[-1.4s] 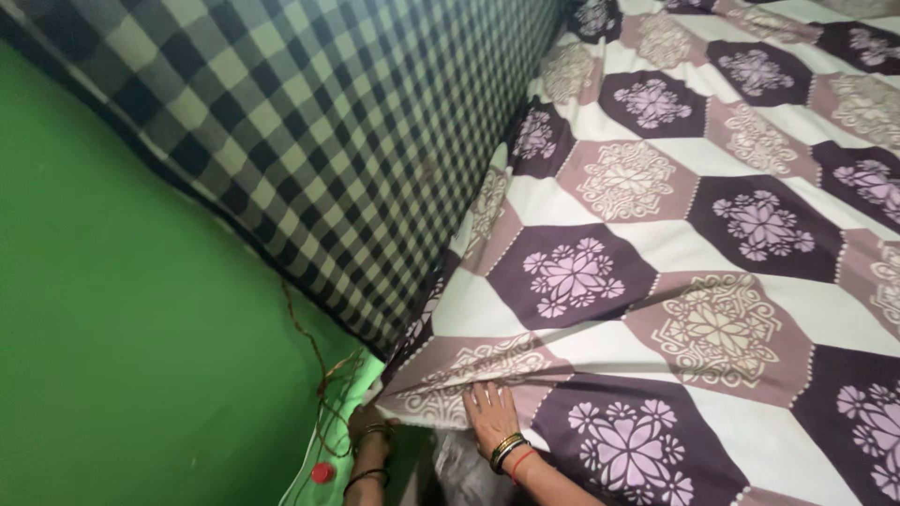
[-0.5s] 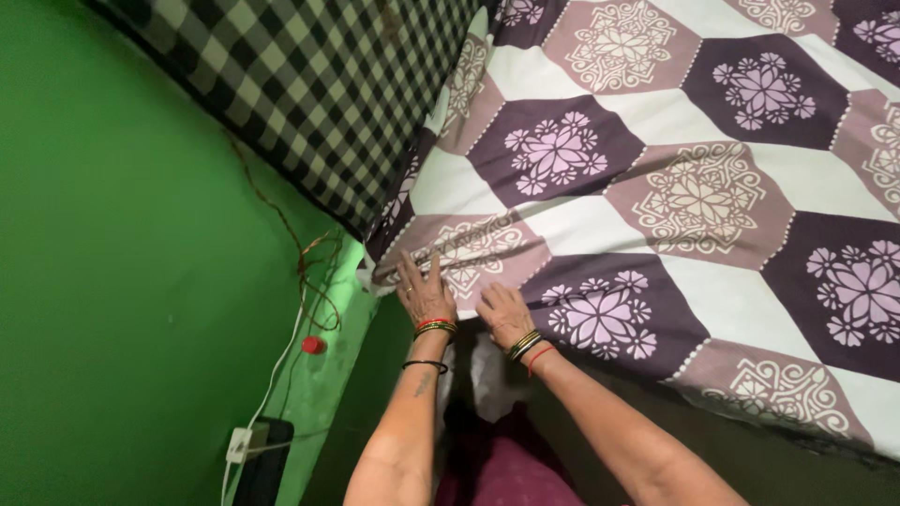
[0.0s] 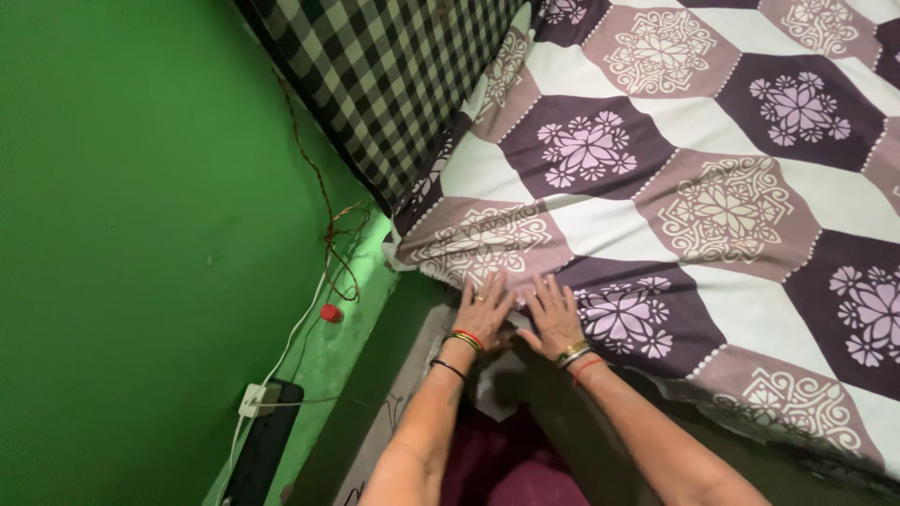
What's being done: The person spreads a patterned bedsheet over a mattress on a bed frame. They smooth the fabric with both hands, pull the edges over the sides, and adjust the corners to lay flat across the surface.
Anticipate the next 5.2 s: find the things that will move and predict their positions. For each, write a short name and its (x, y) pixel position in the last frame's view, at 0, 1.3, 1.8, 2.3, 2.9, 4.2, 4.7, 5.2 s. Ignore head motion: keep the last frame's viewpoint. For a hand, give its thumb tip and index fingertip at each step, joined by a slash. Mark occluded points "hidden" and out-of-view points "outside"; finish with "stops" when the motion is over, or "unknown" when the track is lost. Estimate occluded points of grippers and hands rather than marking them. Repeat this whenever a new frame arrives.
purple and white patterned bedsheet: (675, 190) (633, 162) (654, 160) (638, 138) (625, 115) (611, 118) (601, 113) (603, 117)
left hand: (505, 335)/(512, 293) (439, 209)/(442, 179) (435, 176)/(432, 160) (440, 171)/(434, 174) (435, 157)/(433, 167) (414, 199)/(410, 209) (404, 190)/(400, 185) (396, 179)/(383, 194)
right hand: (521, 330)/(525, 289) (497, 234)/(483, 224) (503, 254)/(498, 241) (467, 172)/(454, 159) (441, 156)/(443, 150) (436, 164)/(437, 157) (423, 167)/(417, 161) (421, 184)/(429, 183)

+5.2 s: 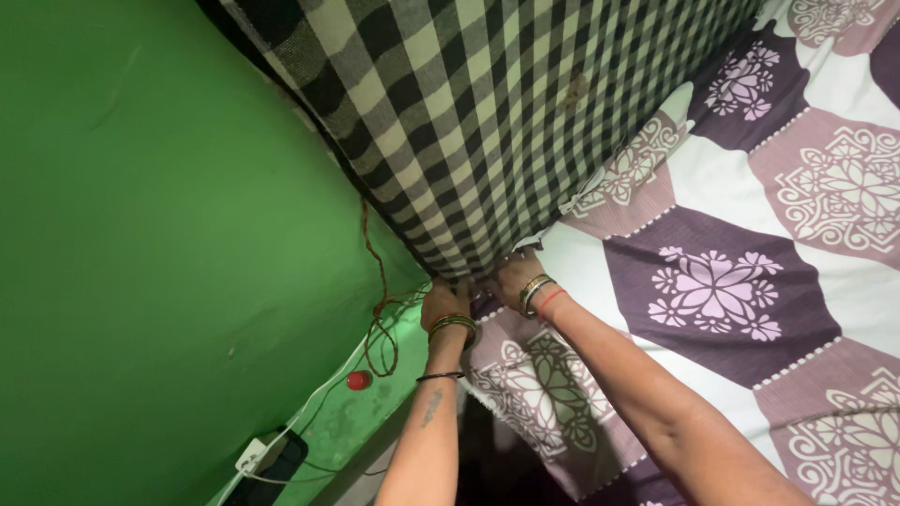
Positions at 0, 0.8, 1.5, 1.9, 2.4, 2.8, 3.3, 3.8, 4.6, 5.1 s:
purple and white patterned bedsheet: (738, 274) (746, 272) (789, 335) (852, 377) outside (886, 390) (822, 297) (799, 254) (793, 257) (793, 290)
left hand: (465, 277)/(447, 287) (467, 297)/(463, 297) (532, 358)/(530, 327) (590, 446)/(610, 419) outside (660, 434)/(675, 416) (600, 255)/(603, 236) (581, 185)/(586, 176) (656, 223)/(645, 212) (681, 301)/(684, 294)
right hand: (492, 286)/(500, 283) (495, 275)/(495, 269) (565, 376)/(581, 335) (609, 463)/(625, 419) outside/(708, 494) (695, 467)/(709, 432) (635, 302)/(642, 274) (631, 201)/(622, 166) (695, 218)/(699, 205) (736, 293)/(730, 273)

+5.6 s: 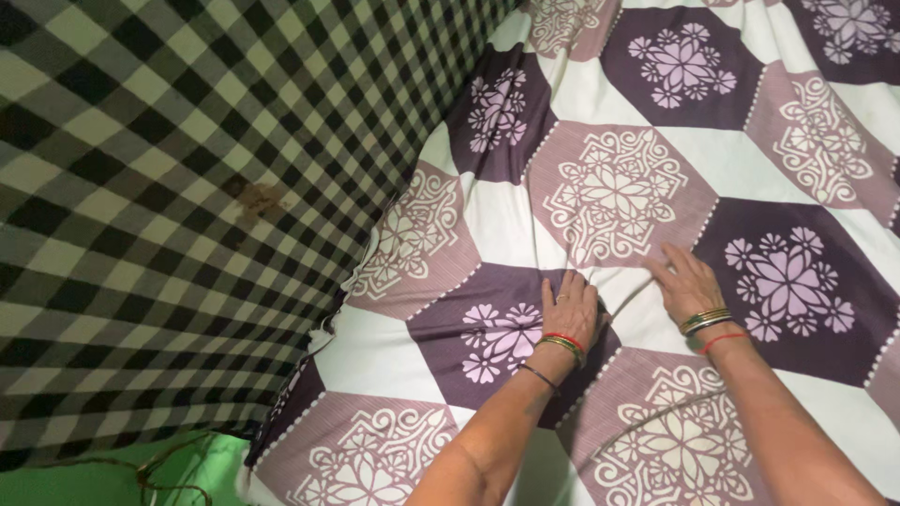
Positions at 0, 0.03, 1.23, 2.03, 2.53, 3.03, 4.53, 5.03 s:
purple and white patterned bedsheet: (647, 253) (649, 252) (630, 240) (653, 251) (660, 237) (619, 202) (554, 200) (542, 190)
left hand: (597, 316)/(591, 297) (598, 315)/(593, 297) (523, 218)/(540, 203) (612, 216)/(627, 208) (668, 216)/(677, 198) (524, 173)/(531, 149) (389, 236)/(389, 250) (384, 275)/(384, 272)
right hand: (665, 280)/(653, 264) (665, 279)/(652, 265) (590, 222)/(601, 213) (618, 246)/(623, 247) (663, 240)/(673, 235) (547, 196)/(550, 168) (393, 221)/(396, 216) (380, 243)/(386, 238)

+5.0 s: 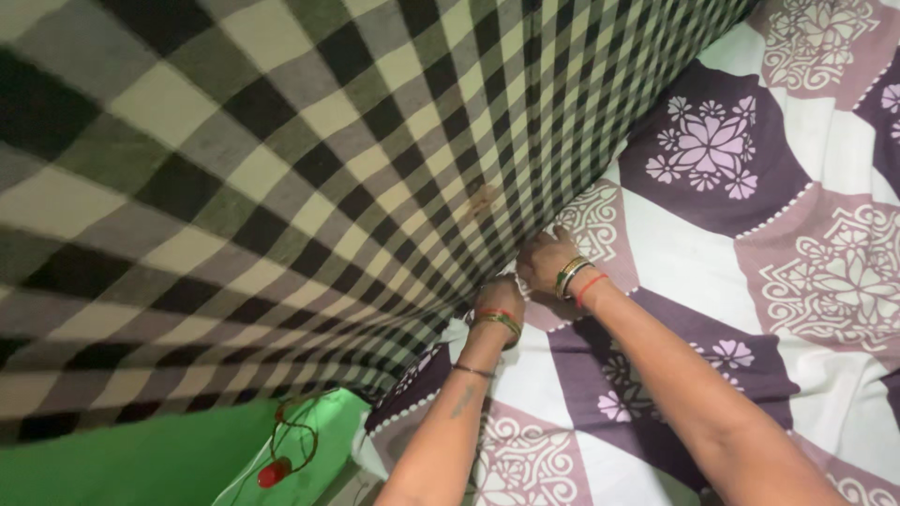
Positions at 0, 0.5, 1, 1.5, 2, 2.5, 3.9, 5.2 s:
purple and white patterned bedsheet: (724, 288) (759, 323) (781, 398) (838, 474) outside outside outside outside
left hand: (511, 299)/(510, 294) (558, 331)/(552, 297) outside/(618, 456) outside outside outside outside outside
right hand: (524, 270)/(527, 265) (566, 330)/(560, 292) (630, 484)/(611, 438) outside outside outside outside outside

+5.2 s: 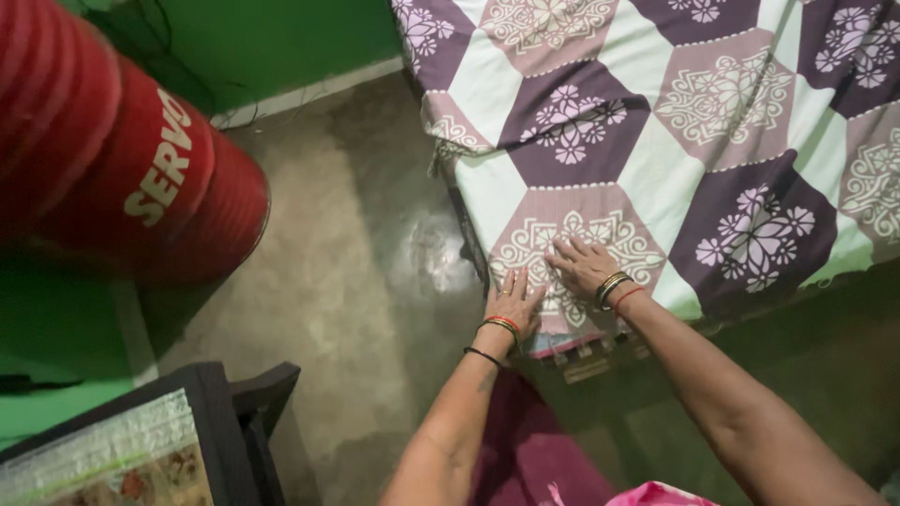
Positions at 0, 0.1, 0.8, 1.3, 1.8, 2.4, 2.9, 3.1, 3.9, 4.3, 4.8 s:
purple and white patterned bedsheet: (661, 141) (661, 140) (683, 158) (699, 123) (732, 110) (696, 139) (681, 156) (683, 158) (684, 153) (684, 138) (659, 148)
left hand: (536, 318)/(543, 286) (538, 326)/(543, 293) (524, 330)/(527, 306) (596, 328)/(596, 318) (644, 340)/(647, 323) (586, 342)/(589, 327) (527, 331)/(530, 316) (530, 338)/(531, 323) (533, 358)/(538, 343) (542, 375)/(542, 363) (517, 296)/(489, 283)
right hand: (566, 281)/(548, 256) (562, 292)/(545, 263) (574, 322)/(566, 312) (643, 318)/(630, 305) (654, 293)/(645, 284) (651, 310)/(638, 291) (629, 300)/(609, 288) (650, 304)/(632, 288) (581, 336)/(570, 320) (587, 360)/(579, 345) (536, 292)/(519, 267)

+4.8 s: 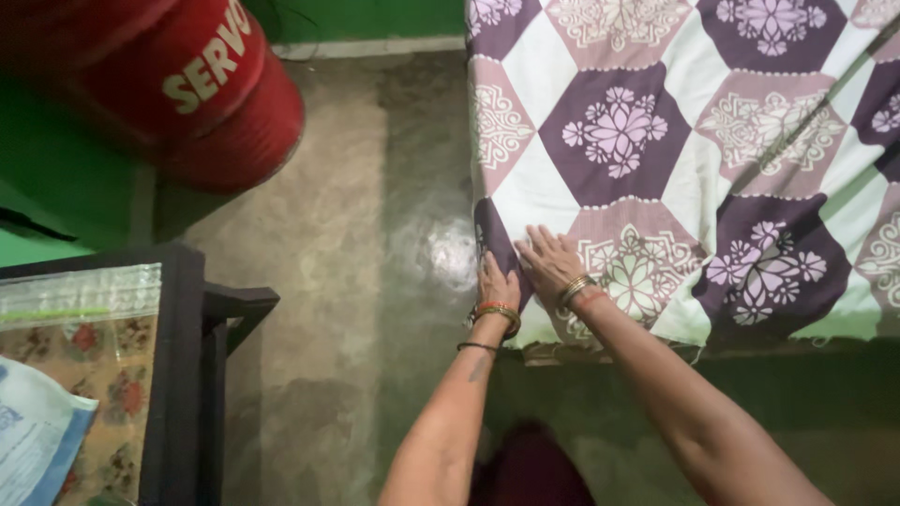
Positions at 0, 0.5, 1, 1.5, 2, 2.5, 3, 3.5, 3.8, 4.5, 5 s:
purple and white patterned bedsheet: (689, 157) (688, 163) (690, 157) (696, 159) (706, 150) (708, 174) (749, 166) (776, 166) (774, 167) (787, 167) (807, 162)
left hand: (510, 272)/(487, 253) (508, 266)/(494, 274) (487, 246)/(501, 265) (486, 312)/(484, 317) (493, 262)/(479, 259) (532, 280)/(524, 246) (607, 318)/(595, 279) (736, 335)/(746, 298) (755, 331)/(764, 312) (806, 342)/(817, 319) (800, 322)/(808, 298)
right hand: (529, 270)/(519, 241) (512, 250)/(503, 231) (514, 241)/(514, 215) (510, 267)/(506, 241) (511, 267)/(506, 238) (536, 272)/(530, 251) (602, 290)/(598, 273) (736, 304)/(740, 273) (800, 331)/(801, 303) (893, 349)/(896, 339) (829, 308)/(832, 285)

